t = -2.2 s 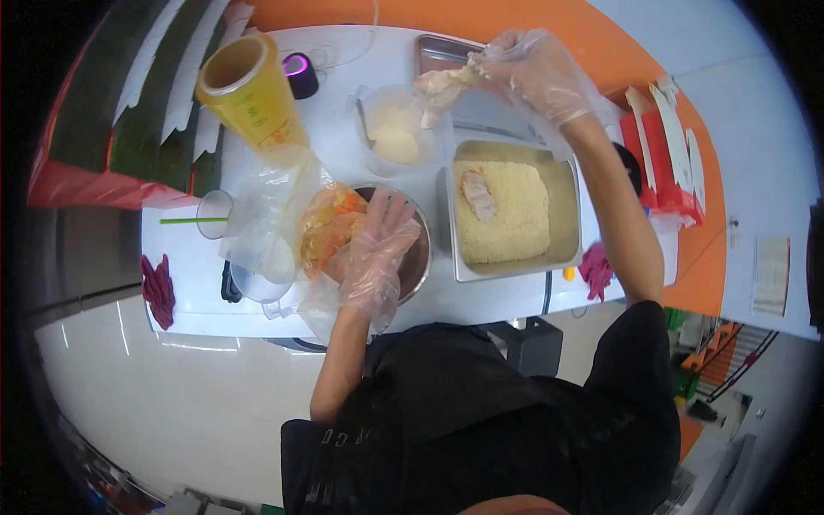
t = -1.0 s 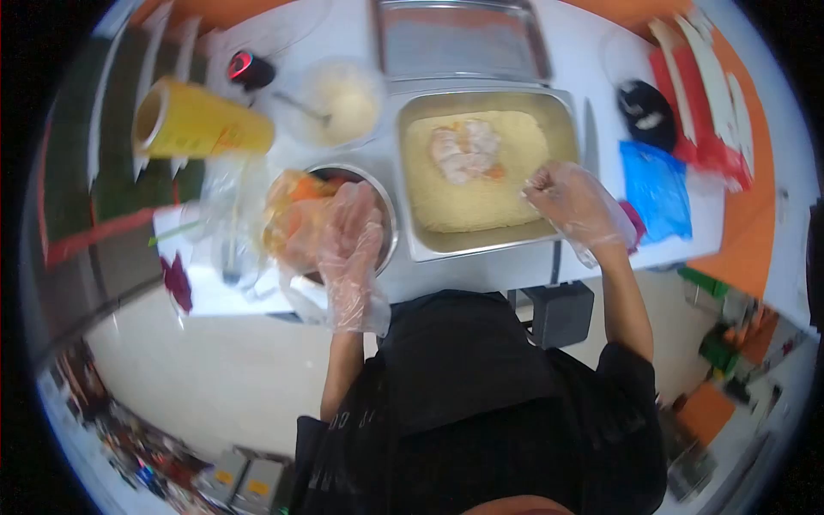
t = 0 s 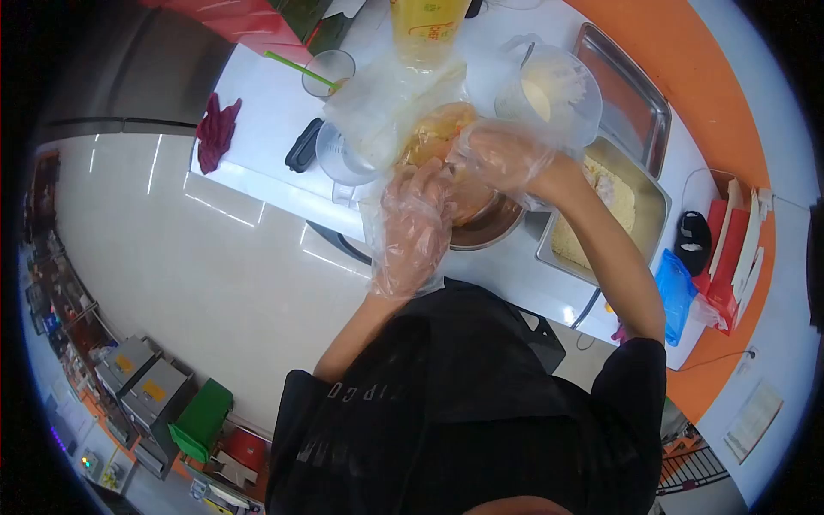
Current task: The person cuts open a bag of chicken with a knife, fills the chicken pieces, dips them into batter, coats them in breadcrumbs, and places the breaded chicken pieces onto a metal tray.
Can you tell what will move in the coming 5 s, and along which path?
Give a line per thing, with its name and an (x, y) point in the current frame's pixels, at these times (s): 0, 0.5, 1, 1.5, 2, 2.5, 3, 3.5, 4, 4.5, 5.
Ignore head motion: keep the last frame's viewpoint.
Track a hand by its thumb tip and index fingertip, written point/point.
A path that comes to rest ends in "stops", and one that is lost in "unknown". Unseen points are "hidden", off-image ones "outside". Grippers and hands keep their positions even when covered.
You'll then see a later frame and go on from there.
left hand: (445, 206)/(448, 179) (504, 238)/(517, 203) (586, 249)/(569, 223) (586, 230)/(582, 229) (598, 241)/(582, 242) (581, 238)/(580, 231) (604, 252)/(588, 237) (592, 233)/(592, 237) (599, 232)/(597, 189) (597, 225)/(609, 194) (599, 233)/(610, 208)
right hand: (469, 164)/(473, 155) (625, 236)/(626, 213) (581, 257)/(606, 237) (602, 253)/(608, 239) (593, 259)/(597, 247) (603, 251)/(612, 251) (622, 234)/(632, 217) (618, 246)/(619, 242) (599, 205)/(601, 188) (599, 201)/(603, 182) (597, 214)/(608, 194)

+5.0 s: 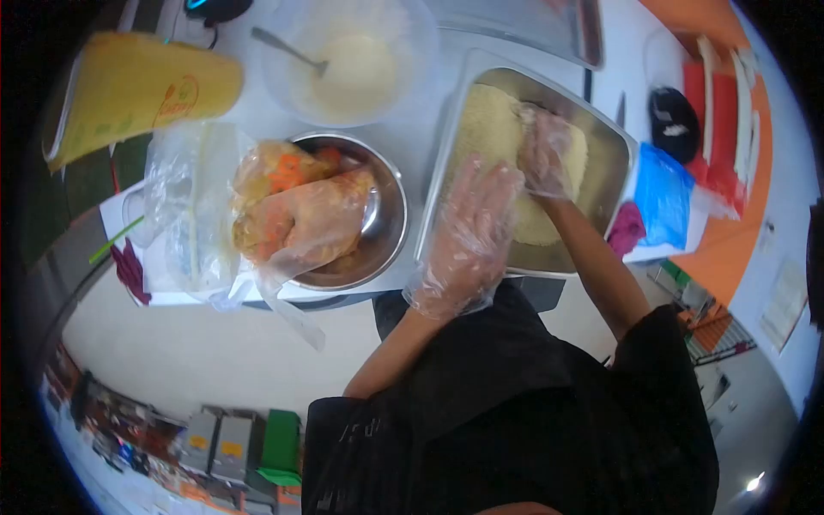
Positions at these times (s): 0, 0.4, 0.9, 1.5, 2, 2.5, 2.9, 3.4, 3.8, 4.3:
left hand: (508, 217)/(513, 179) (519, 224)/(525, 190) (511, 231)/(516, 186) (506, 231)/(518, 186) (493, 203)/(494, 187) (490, 230)/(488, 211) (503, 248)/(497, 219) (491, 189)/(476, 147) (488, 197)/(465, 196) (491, 209)/(471, 214)
right hand: (527, 146)/(532, 116) (531, 150)/(543, 126) (459, 125)/(464, 100) (457, 97)/(461, 78) (453, 81)/(462, 60) (492, 157)/(491, 114) (510, 174)/(493, 126) (505, 241)/(517, 230) (473, 216)/(471, 214) (474, 232)/(476, 218)

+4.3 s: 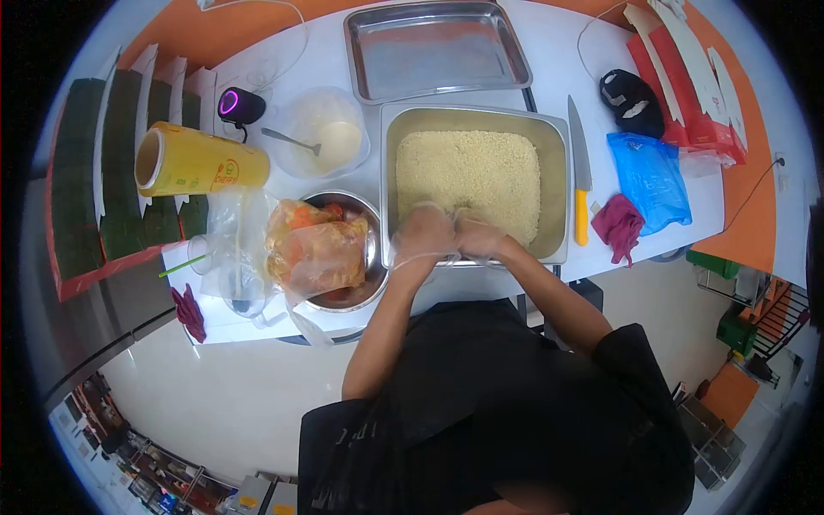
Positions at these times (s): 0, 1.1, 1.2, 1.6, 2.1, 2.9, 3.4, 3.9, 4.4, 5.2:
left hand: (450, 222)/(438, 231) (493, 242)/(489, 235) (503, 246)/(499, 241) (501, 237)/(495, 239) (494, 238)/(485, 237) (469, 235)/(462, 238) (471, 234)/(462, 237) (468, 235)/(459, 238) (465, 243)/(454, 247) (467, 241)/(451, 212)
right hand: (448, 248)/(453, 239) (469, 167)/(458, 146) (468, 167)/(458, 144) (481, 154)/(474, 131) (446, 168)/(432, 148) (435, 165)/(433, 137) (465, 166)/(469, 131) (470, 156)/(475, 130) (472, 169)/(479, 132) (513, 186)/(508, 156)

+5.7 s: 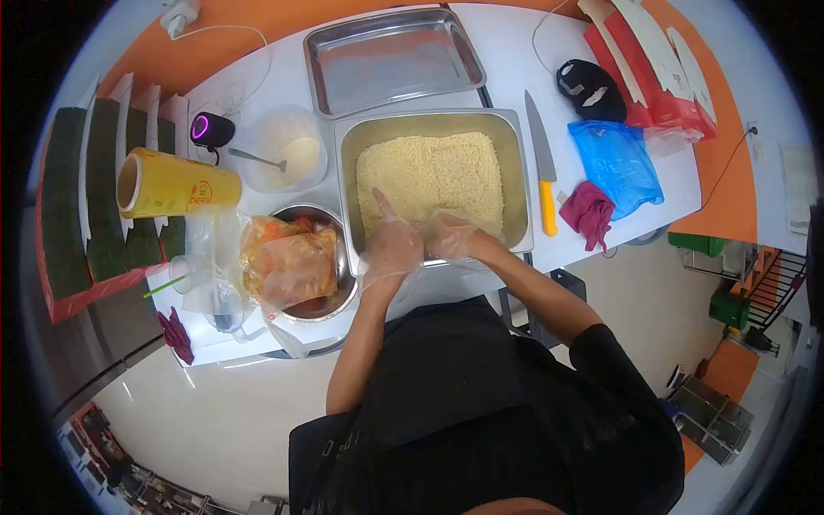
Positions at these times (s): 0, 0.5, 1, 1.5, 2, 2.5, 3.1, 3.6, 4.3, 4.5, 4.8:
left hand: (421, 227)/(368, 192) (415, 225)/(378, 195) (427, 234)/(408, 198) (415, 242)/(374, 202) (416, 226)/(389, 189) (411, 250)/(409, 215) (412, 260)/(405, 228) (418, 269)/(414, 252) (444, 271)/(439, 264) (427, 265)/(419, 264) (420, 258)/(411, 265)
right hand: (418, 252)/(427, 241) (455, 200)/(468, 190) (418, 258)/(425, 249) (466, 226)/(484, 219) (419, 253)/(430, 242) (436, 183)/(442, 152) (439, 164)/(437, 142) (379, 186)/(366, 166) (391, 182)/(387, 165) (400, 184)/(389, 160) (407, 202)/(376, 184)

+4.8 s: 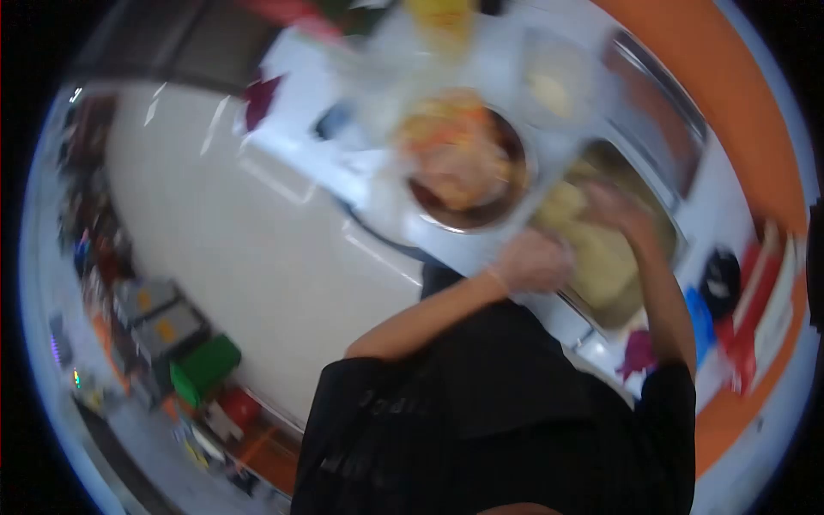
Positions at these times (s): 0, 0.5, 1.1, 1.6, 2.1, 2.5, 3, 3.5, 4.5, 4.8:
small chicken piece: hidden (599, 186) (599, 186) hidden hidden hidden hidden hidden hidden (572, 209)
left hand: (561, 270)/(549, 266) (583, 252)/(576, 232) (587, 251)/(596, 233) (584, 251)/(590, 232) (584, 254)/(596, 231) (581, 254)/(594, 225) (575, 256)/(590, 227) (580, 259)/(592, 231) (580, 244)/(584, 222) (576, 242)/(581, 219)
right hand: (577, 217)/(570, 179) (589, 255)/(597, 234) (557, 233)/(558, 224) (553, 248)/(552, 232) (559, 206)/(570, 183) (565, 183)/(574, 163) (604, 208)/(586, 181) (567, 176)/(580, 170) (578, 213)/(585, 193) (567, 228)/(569, 201)

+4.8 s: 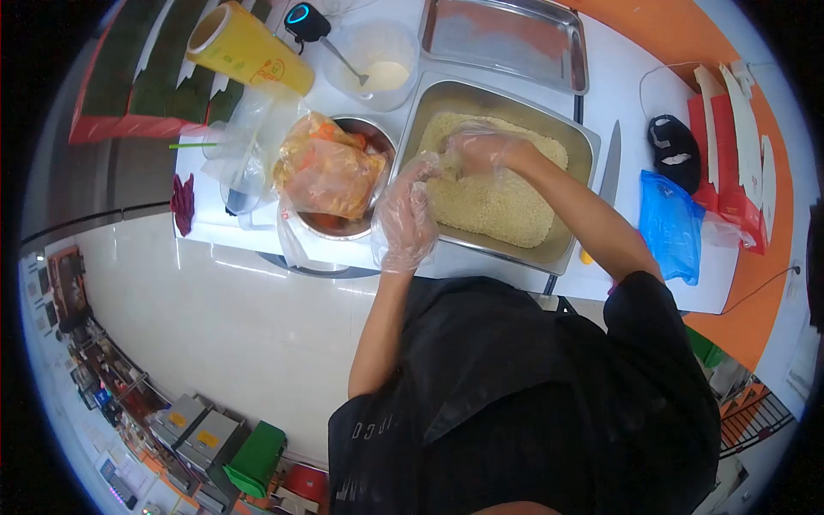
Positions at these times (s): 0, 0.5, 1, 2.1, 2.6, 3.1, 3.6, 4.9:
small chicken piece: (449, 161) (452, 162) (467, 129) (464, 7) (449, 45) (448, 37) stops
left hand: (422, 186)/(427, 164) (479, 241)/(465, 206) (475, 261)/(480, 227) (472, 241)/(484, 211) (478, 248)/(482, 211) (504, 246)/(494, 207) (473, 217)/(463, 198) (472, 200)/(455, 190)
right hand: (455, 180)/(448, 156) (464, 161)/(461, 146) (478, 138)/(476, 115) (481, 2)/outside (448, 31)/(463, 29) (483, 24)/(479, 21) (530, 188)/(540, 159) (522, 145)/(520, 132)

